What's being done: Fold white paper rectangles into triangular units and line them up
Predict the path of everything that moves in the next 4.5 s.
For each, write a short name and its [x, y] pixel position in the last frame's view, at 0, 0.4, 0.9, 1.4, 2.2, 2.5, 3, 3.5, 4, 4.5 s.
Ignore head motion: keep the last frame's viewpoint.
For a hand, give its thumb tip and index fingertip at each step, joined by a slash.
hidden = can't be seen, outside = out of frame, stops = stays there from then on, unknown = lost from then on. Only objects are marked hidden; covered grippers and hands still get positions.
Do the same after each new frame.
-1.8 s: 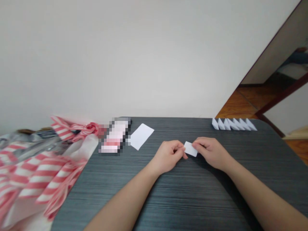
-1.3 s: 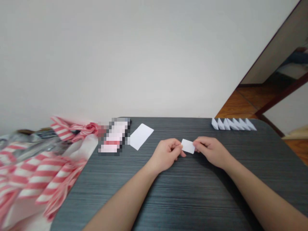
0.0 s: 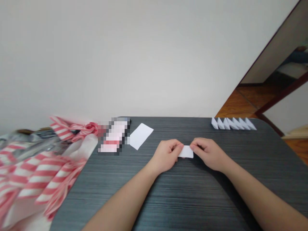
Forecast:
small folded white paper: [186, 151] [186, 147] [187, 152] [184, 154] [185, 145] [186, 147] [188, 147] [189, 147] stops
left hand: [183, 146]/[183, 155] [181, 144]/[183, 153] [184, 148]/[182, 157] [183, 147]/[180, 157] [184, 144]/[186, 152] [185, 146]/[186, 156] [188, 150]/[190, 156] [186, 147]/[188, 158] [187, 149]/[188, 160] [186, 148]/[187, 160]
right hand: [191, 147]/[193, 153] [192, 144]/[195, 150] [190, 145]/[193, 151] [189, 148]/[193, 156] [189, 153]/[186, 150] [191, 150]/[189, 152] [192, 145]/[192, 149] [190, 149]/[190, 148] [190, 147]/[191, 149] [190, 147]/[191, 139]

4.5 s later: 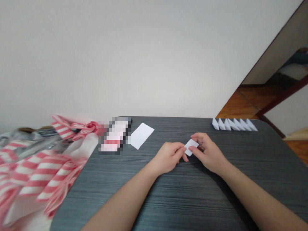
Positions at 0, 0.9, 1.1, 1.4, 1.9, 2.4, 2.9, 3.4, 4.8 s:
right hand: [191, 148]/[191, 140] [190, 148]/[190, 151] [189, 148]/[191, 152] [190, 148]/[192, 153] [189, 149]/[192, 155] [191, 147]/[194, 152] [191, 147]/[195, 154] [191, 147]/[194, 154] [189, 152]/[191, 158]

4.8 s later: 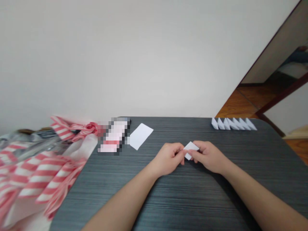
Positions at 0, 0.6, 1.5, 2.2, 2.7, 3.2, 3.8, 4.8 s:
left hand: [187, 152]/[184, 162] [185, 149]/[182, 161] [184, 149]/[181, 159] [186, 150]/[183, 158] [187, 151]/[186, 156] [186, 148]/[183, 152] [188, 149]/[186, 155] [186, 147]/[184, 151]
right hand: [189, 152]/[191, 158] [189, 149]/[193, 156] [193, 146]/[197, 154] [190, 150]/[193, 157] [190, 150]/[194, 157] [190, 150]/[192, 154] [190, 149]/[190, 151] [190, 155]/[185, 154]

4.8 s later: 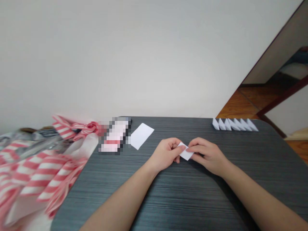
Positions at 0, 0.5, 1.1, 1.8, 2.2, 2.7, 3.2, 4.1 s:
left hand: [187, 147]/[184, 151] [186, 146]/[184, 149] [191, 151]/[187, 151] [188, 147]/[184, 151] [187, 146]/[184, 151] [190, 151]/[189, 153] [187, 148]/[188, 156] [187, 147]/[187, 158]
right hand: [190, 155]/[186, 153] [191, 153]/[188, 154] [191, 149]/[191, 152] [191, 147]/[190, 154] [190, 148]/[189, 153] [191, 146]/[190, 152] [190, 147]/[191, 154] [189, 149]/[188, 151]

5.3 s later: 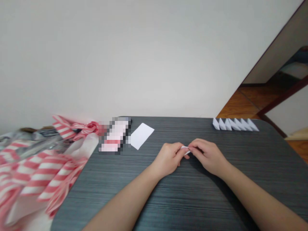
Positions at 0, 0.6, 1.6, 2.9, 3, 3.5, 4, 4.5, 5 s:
small folded white paper: [186, 150] [186, 149] [184, 147] [186, 144] [186, 144] [186, 143] [186, 144] [186, 144] [184, 146]
right hand: [190, 148]/[189, 153] [191, 147]/[191, 154] [191, 148]/[193, 156] [193, 147]/[194, 153] stops

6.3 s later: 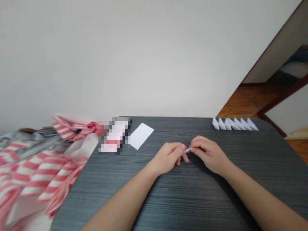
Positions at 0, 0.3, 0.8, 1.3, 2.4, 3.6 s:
left hand: [186, 146]/[189, 159] [191, 153]/[192, 155] [190, 153]/[192, 150] [189, 153]/[191, 147] [190, 152]/[187, 160] [187, 147]/[186, 159]

